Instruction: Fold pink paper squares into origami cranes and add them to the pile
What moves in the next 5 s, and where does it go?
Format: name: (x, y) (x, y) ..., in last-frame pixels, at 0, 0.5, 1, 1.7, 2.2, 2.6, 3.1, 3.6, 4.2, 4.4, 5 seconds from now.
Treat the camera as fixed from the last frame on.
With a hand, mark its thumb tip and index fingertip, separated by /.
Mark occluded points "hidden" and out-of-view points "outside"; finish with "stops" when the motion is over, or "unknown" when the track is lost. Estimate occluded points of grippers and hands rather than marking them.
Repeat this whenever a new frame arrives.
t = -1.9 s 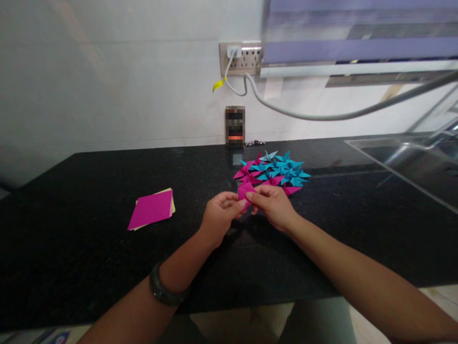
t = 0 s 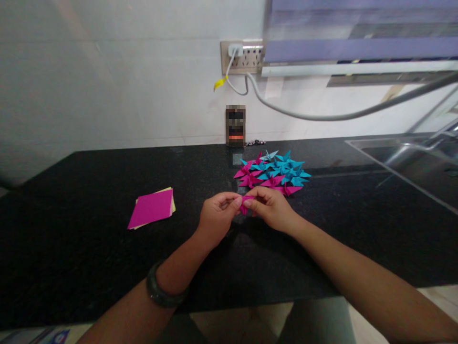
partly folded pink origami paper: (244, 204) (243, 211) (242, 200) (244, 207) (239, 200) (236, 206) (241, 197) stops
left hand: (244, 200)/(243, 200) (243, 200)/(241, 205) (249, 203)/(247, 209) (245, 206)/(243, 217) (242, 195)/(237, 209) (241, 198)/(234, 206) (239, 196)/(239, 202) (246, 206)/(244, 198) stops
right hand: (243, 202)/(245, 204) (244, 203)/(247, 211) (245, 195)/(247, 202) (243, 203)/(251, 214) (243, 202)/(248, 215) (240, 203)/(241, 204) (240, 205)/(243, 199) (242, 200)/(243, 199) (249, 196)/(246, 193) (249, 195)/(246, 192) (248, 197)/(246, 201)

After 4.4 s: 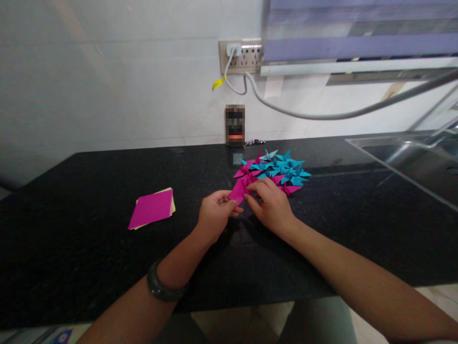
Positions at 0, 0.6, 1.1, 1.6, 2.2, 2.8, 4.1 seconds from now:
partly folded pink origami paper: (238, 193) (239, 193) (241, 194) (239, 202) (241, 204) (241, 199) (246, 200)
right hand: (248, 195)/(245, 192) (247, 197)/(245, 201) (248, 199)/(242, 199) (247, 204)/(238, 209) (246, 199)/(248, 187) (245, 194)/(248, 202) (247, 194)/(247, 195)

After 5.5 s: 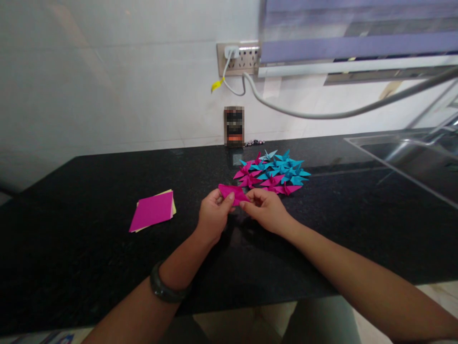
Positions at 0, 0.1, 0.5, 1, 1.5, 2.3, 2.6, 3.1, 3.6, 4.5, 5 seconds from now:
partly folded pink origami paper: (235, 195) (234, 196) (239, 199) (238, 202) (236, 198) (240, 202) (240, 202) (240, 201) (240, 200) (242, 203) (242, 204)
left hand: (237, 194)/(234, 193) (238, 196)/(232, 195) (243, 203)/(238, 195) (239, 206)/(240, 196) (239, 199)/(232, 193) stops
right hand: (241, 204)/(247, 207) (244, 199)/(246, 201) (242, 200)/(245, 199) (248, 197)/(242, 198) (242, 199)/(243, 196) (242, 194)/(244, 198) (245, 194)/(246, 200) (246, 191)/(246, 199) (242, 196)/(246, 201) (247, 193)/(248, 201) (247, 192)/(247, 202)

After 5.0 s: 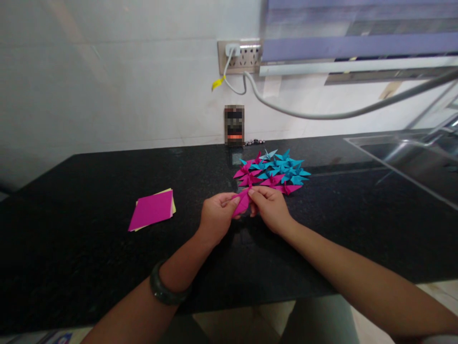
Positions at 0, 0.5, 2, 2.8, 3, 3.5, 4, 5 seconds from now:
partly folded pink origami paper: (242, 203) (244, 206) (239, 199) (242, 191) (240, 192) (237, 189) stops
left hand: (241, 199)/(242, 197) (246, 201)/(246, 200) (236, 190)/(243, 201) (247, 201)/(249, 198) (247, 201)/(249, 197) (244, 198)/(246, 190) (242, 198)/(243, 190) (240, 199)/(245, 190)
right hand: (248, 191)/(248, 201) (244, 192)/(248, 200) (242, 212)/(234, 209) (253, 189)/(248, 187) (251, 191)/(243, 184) (248, 191)/(240, 181) (248, 191)/(241, 186) (245, 193)/(237, 183)

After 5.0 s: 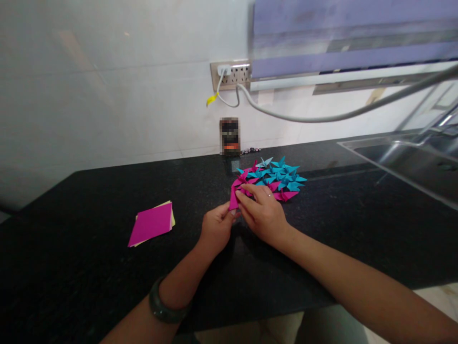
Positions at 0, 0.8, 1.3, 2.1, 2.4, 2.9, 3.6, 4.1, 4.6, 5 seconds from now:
partly folded pink origami paper: (235, 198) (235, 199) (235, 198) (240, 201) (240, 203) (237, 206) (240, 210) (240, 212) (239, 206) (239, 204)
left hand: (238, 209)/(243, 200) (237, 210)/(242, 201) (237, 210)/(242, 201) (237, 213)/(245, 204) (241, 214)/(246, 205) (242, 209)/(244, 204) (246, 213)/(249, 211) (235, 205)/(247, 210) (247, 217)/(248, 207) (244, 212)/(245, 201)
right hand: (243, 203)/(234, 194) (243, 203)/(235, 194) (243, 203)/(234, 194) (246, 201)/(243, 201) (247, 199)/(244, 201) (246, 206)/(245, 208) (245, 208)/(244, 209) (251, 206)/(248, 209) (243, 210)/(242, 212) (241, 216)/(234, 215)

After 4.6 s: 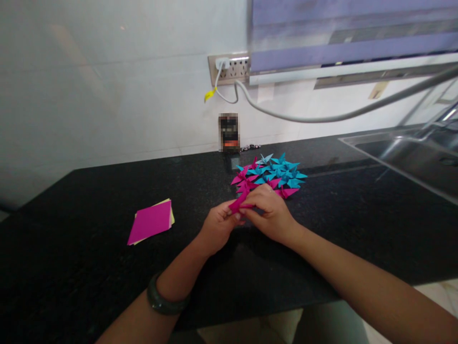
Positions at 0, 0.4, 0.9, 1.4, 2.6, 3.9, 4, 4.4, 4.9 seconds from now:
left hand: (247, 214)/(248, 204) (243, 209)/(244, 199) (240, 209)/(241, 195) (226, 195)/(236, 195) (239, 206)/(243, 206) (231, 200)/(226, 201) (231, 200)/(224, 201) (238, 204)/(240, 201) (237, 203)/(240, 197)
right hand: (243, 208)/(241, 209) (241, 213)/(233, 212) (239, 217)/(227, 219) (241, 209)/(237, 207) (242, 198)/(246, 214) (237, 215)/(237, 203) (232, 221)/(237, 203) (243, 208)/(236, 200) (245, 203)/(236, 202)

